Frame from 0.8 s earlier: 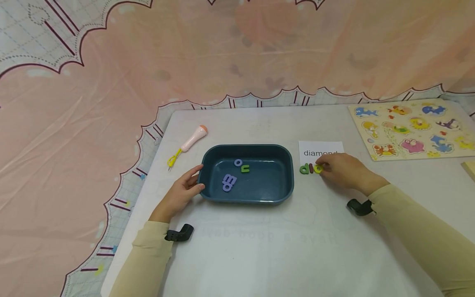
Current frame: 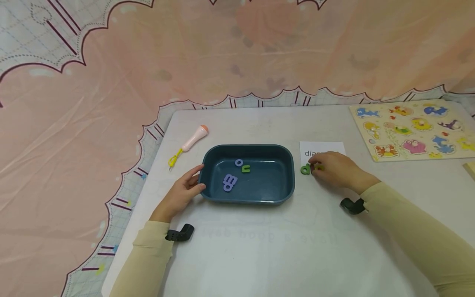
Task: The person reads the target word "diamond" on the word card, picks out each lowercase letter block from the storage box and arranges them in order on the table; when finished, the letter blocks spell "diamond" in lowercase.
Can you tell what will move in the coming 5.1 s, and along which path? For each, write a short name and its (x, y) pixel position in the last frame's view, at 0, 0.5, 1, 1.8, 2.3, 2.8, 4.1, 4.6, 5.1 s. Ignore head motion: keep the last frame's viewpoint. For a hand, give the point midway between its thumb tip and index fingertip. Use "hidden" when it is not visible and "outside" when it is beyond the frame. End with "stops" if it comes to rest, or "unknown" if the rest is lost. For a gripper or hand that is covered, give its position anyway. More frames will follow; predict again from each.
right hand: (306, 167) (312, 170) (313, 165) (274, 151) (244, 162) (233, 163) (224, 179) stops

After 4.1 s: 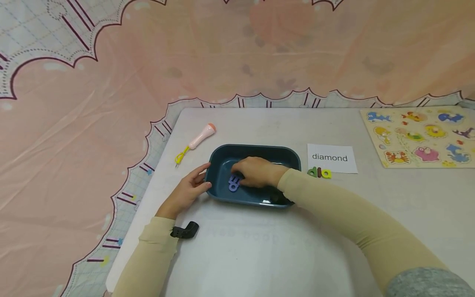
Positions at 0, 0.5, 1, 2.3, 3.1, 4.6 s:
purple letter m: (235, 179) (234, 178) (234, 178) (278, 158) (318, 164) (337, 174)
right hand: (230, 179) (230, 178) (231, 177) (277, 158) (316, 165) (333, 174)

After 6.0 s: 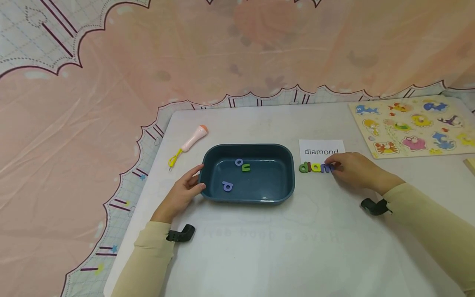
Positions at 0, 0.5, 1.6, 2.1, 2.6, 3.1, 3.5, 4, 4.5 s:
right hand: (323, 168) (326, 164) (289, 149) (261, 159) (247, 165) (243, 165) (239, 157) (231, 159) (230, 164)

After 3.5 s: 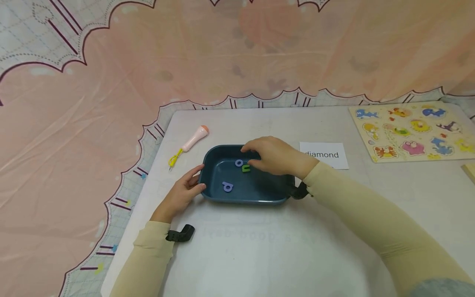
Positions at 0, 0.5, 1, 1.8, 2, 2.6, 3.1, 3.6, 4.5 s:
purple letter o: (239, 163) (239, 163) (239, 163) (238, 166) (238, 168) (238, 169) (240, 157) (272, 153) (327, 161)
right hand: (240, 158) (232, 160) (231, 165) (231, 168) (232, 169) (231, 169) (234, 158) (267, 153) (319, 162)

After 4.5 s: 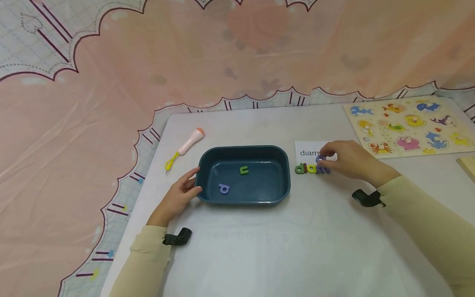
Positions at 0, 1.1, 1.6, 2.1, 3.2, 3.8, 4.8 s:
purple letter o: (321, 159) (335, 167) stops
right hand: (313, 160) (328, 167) (327, 168) (327, 168) (317, 143) (279, 147) (238, 156)

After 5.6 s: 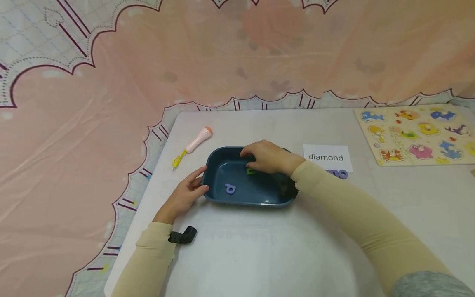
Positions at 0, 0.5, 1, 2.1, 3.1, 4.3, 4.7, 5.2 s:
green letter n: (251, 172) (250, 171) (249, 170) (246, 172) (293, 161) (354, 174) stops
right hand: (239, 161) (238, 167) (240, 171) (241, 171) (290, 163) (349, 173) stops

